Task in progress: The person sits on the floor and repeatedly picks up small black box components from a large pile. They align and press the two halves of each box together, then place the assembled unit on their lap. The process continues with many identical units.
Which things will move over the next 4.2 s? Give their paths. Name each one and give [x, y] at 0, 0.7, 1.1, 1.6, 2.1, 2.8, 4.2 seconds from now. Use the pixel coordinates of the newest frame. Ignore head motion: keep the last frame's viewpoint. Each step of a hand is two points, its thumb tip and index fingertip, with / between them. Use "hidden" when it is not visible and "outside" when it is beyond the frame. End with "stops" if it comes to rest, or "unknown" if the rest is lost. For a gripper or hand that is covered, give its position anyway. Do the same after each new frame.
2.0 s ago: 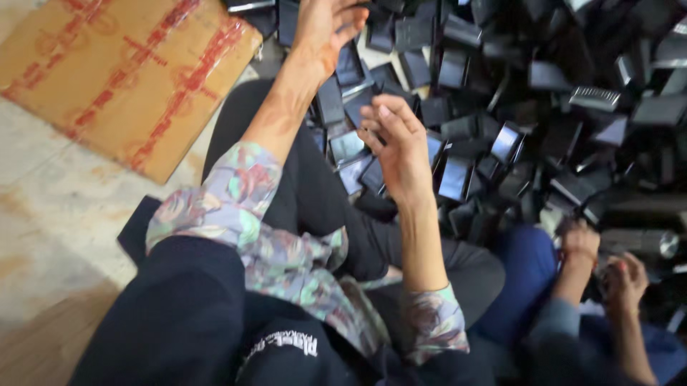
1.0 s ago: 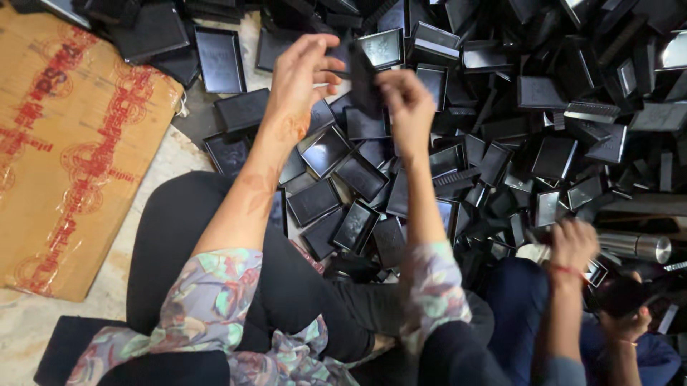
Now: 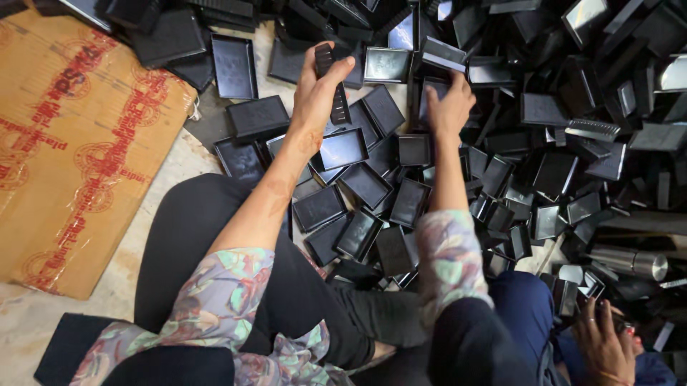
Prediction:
black ribbed box half: [334, 86] [337, 92] [350, 104] [368, 112] [367, 100] [343, 107] [347, 344]
black plastic box half: [434, 99] [410, 74] [372, 96] [384, 106] [377, 98] [349, 106] [347, 344]
left hand: [348, 61]/[335, 46] [341, 33]/[349, 55] [353, 51]/[371, 58] [362, 54]/[388, 70] [361, 60]/[385, 71] [334, 54]/[359, 64] [376, 103]/[361, 127]
right hand: [429, 85]/[454, 65] [396, 98]/[412, 79] [381, 95]/[393, 70] [389, 108]/[400, 91] [376, 110]/[385, 92] [343, 126]/[362, 84] [391, 199]/[384, 182]

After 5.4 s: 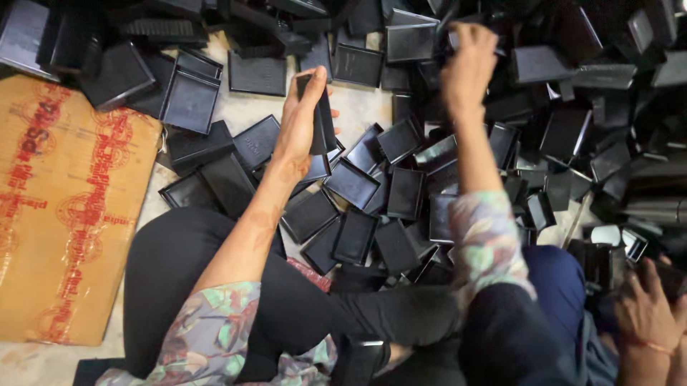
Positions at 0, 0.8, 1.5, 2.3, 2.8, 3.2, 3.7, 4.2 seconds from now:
black ribbed box half: [319, 113] [335, 120] [322, 115] [352, 302] [352, 372] stops
black plastic box half: [449, 48] [348, 120] [316, 122] [341, 315] [339, 382] [339, 382] [339, 382] hidden
black ribbed box half: hidden [193, 93] [193, 93] [193, 93] [229, 91] [252, 89] [239, 79] [216, 60]
left hand: [319, 72]/[325, 75] [321, 64]/[351, 78] [310, 49]/[342, 61] [301, 42]/[316, 56] [165, 33]/[185, 44] [165, 40]/[180, 46] [280, 35]/[274, 28] [146, 42]/[189, 11]
right hand: [458, 58]/[454, 27] [351, 111]/[366, 83] [327, 140]/[343, 85] [360, 298]/[348, 267] [251, 113]/[240, 79] [265, 125]/[265, 113] [305, 113]/[311, 42] outside

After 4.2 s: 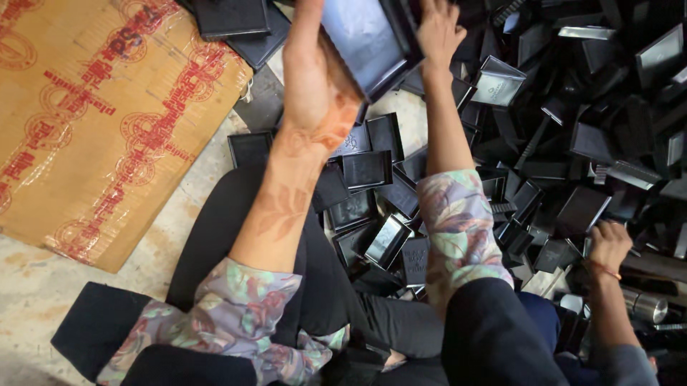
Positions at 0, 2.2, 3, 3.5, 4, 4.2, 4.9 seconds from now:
black ribbed box half: [367, 41] [386, 94] [416, 119] [433, 112] [430, 112] [452, 120] [475, 118]
black plastic box half: hidden hidden [436, 115] [443, 114] [439, 112] [457, 120] [475, 117]
left hand: outside [400, 28]/[405, 44] [433, 65]/[450, 91] [460, 79]/[457, 66] [445, 68]/[453, 68] [434, 59]/[452, 66] [464, 71]/[473, 69]
right hand: [410, 3]/outside [473, 11]/[482, 5] [438, 131]/[458, 97] [440, 124]/[462, 90] [429, 126]/[456, 92] [456, 128]/[477, 97] [472, 162]/[499, 133]

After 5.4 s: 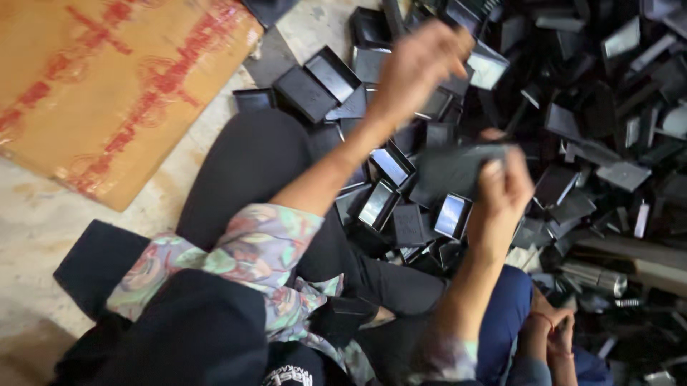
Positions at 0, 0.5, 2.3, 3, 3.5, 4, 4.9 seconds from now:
black ribbed box half: [459, 169] [324, 287] stops
black plastic box half: [459, 169] [324, 287] stops
black ribbed box half: hidden hidden hidden [377, 54] [425, 52] [397, 40] [431, 86]
black plastic box half: hidden hidden hidden hidden hidden [500, 31] [441, 86]
left hand: [459, 44]/[460, 56] [395, 18]/[403, 41] unknown
right hand: [477, 163]/[475, 145] [369, 189]/[362, 168] [314, 156]/[315, 130] [434, 178]/[438, 175] unknown

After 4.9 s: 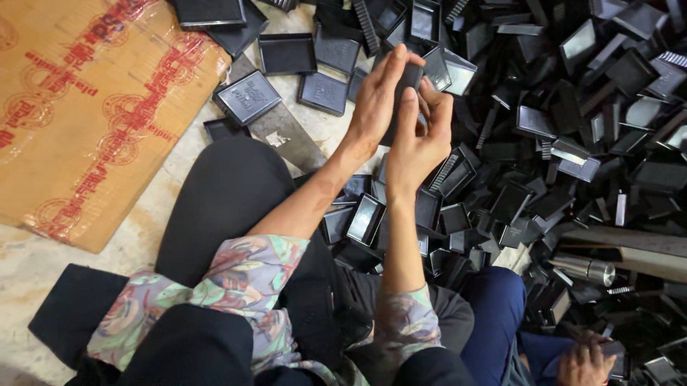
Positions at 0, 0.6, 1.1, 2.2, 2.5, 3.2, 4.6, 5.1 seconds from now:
black ribbed box half: hidden hidden [340, 336] [331, 336] [353, 323] [349, 275] hidden hidden
black ribbed box half: [401, 99] [461, 110] [451, 203] [274, 356] [272, 333] [302, 276] hidden hidden
black plastic box half: [411, 99] [461, 110] [451, 203] [274, 356] [272, 333] [302, 276] hidden hidden
left hand: [397, 53]/[420, 69] [435, 85]/[449, 83] [439, 187]/[426, 179] [278, 358]/[284, 331] [278, 340]/[295, 298] [299, 298]/[313, 256] outside/[83, 154] [223, 143]/[239, 148]
right hand: [411, 95]/[416, 90] [452, 137]/[478, 122] [459, 215]/[461, 207] [300, 352]/[315, 279] [321, 323]/[345, 273] [329, 270]/[359, 223] unknown

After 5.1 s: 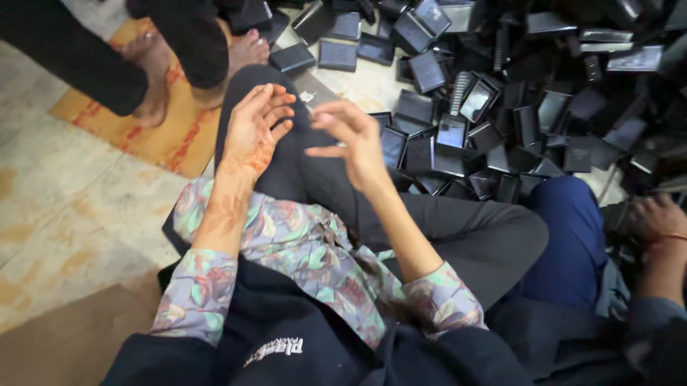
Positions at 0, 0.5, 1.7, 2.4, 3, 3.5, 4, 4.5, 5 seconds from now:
black plastic box half: hidden [341, 133] [389, 166] [385, 172] [389, 175] [390, 174] [396, 161] [407, 151] [409, 155]
black plastic box half: hidden hidden hidden hidden hidden [533, 62] [447, 141] [430, 142] [433, 148]
left hand: [266, 88]/[277, 92] [337, 75]/[339, 78] [398, 136]/[401, 138] [408, 145]/[406, 148] [405, 157]/[406, 164] [409, 155]/[408, 166] [412, 132]/[414, 146] [423, 143]/[428, 140] [416, 117]/[437, 130]
right hand: [326, 123]/[318, 116] [350, 158]/[342, 141] [513, 59]/[524, 27] [606, 76]/[612, 60] [613, 242]/[624, 238] [536, 82]/[538, 46] [469, 145]/[472, 120] [426, 146]/[440, 131] [430, 156]/[445, 133]

